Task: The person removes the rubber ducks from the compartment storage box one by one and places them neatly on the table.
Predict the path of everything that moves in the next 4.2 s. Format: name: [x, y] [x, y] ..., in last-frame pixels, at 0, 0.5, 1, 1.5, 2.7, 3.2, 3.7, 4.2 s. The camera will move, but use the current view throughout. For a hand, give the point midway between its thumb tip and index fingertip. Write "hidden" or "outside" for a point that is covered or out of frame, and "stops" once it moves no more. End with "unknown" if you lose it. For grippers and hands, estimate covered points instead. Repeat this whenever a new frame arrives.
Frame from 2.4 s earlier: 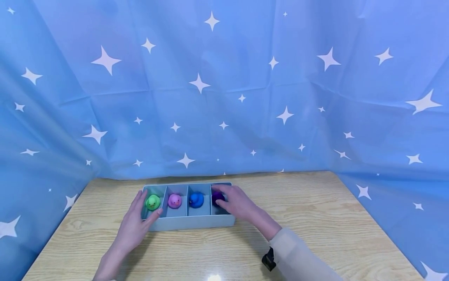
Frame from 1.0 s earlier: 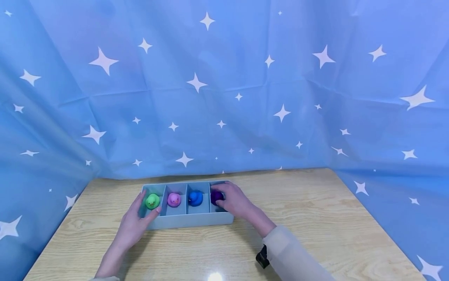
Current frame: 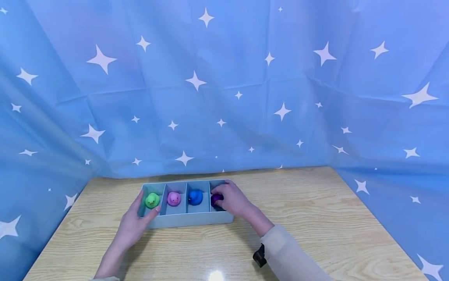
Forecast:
purple rubber duck: [217, 201] [217, 198] [222, 195] [234, 192] [253, 191] [250, 197] [250, 201] [250, 201]
right hand: [218, 198] [218, 196] [224, 196] [239, 193] [259, 193] [256, 199] stops

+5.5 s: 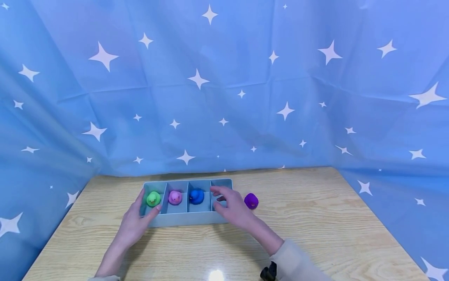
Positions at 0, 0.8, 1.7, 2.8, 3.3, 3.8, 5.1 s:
right hand: [217, 196] [216, 192] [217, 192] [216, 192] [215, 192] [207, 193] [197, 196]

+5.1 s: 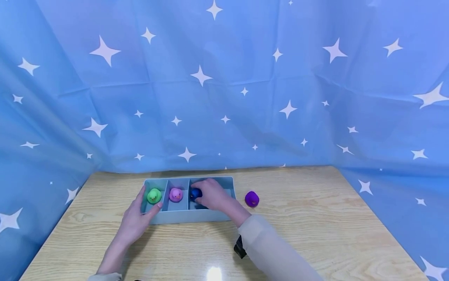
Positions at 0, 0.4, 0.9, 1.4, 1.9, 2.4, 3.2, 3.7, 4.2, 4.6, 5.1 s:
blue rubber duck: [196, 194] [197, 196] [201, 191] [238, 182] [259, 184] [277, 183] [287, 192] [285, 197] [285, 199] stops
right hand: [198, 194] [197, 197] [202, 190] [241, 182] [263, 184] [282, 182] [293, 191] [291, 196] [290, 198] stops

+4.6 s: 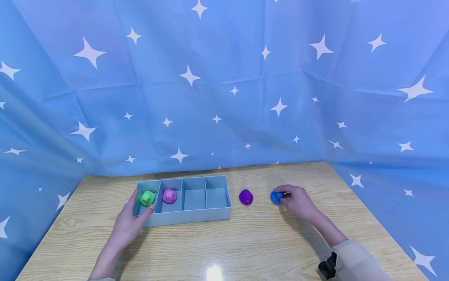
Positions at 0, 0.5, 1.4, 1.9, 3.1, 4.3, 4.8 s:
blue rubber duck: [277, 197] [276, 198] [276, 198] [269, 197] [263, 196] stops
right hand: [283, 196] [282, 197] [281, 197] [274, 197] [266, 189] [194, 191] [177, 196]

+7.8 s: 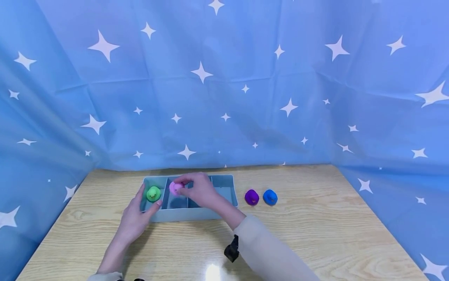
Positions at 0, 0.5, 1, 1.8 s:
pink rubber duck: [177, 188] [201, 186] [220, 191] [250, 204]
right hand: [180, 187] [205, 187] [225, 193] [256, 208]

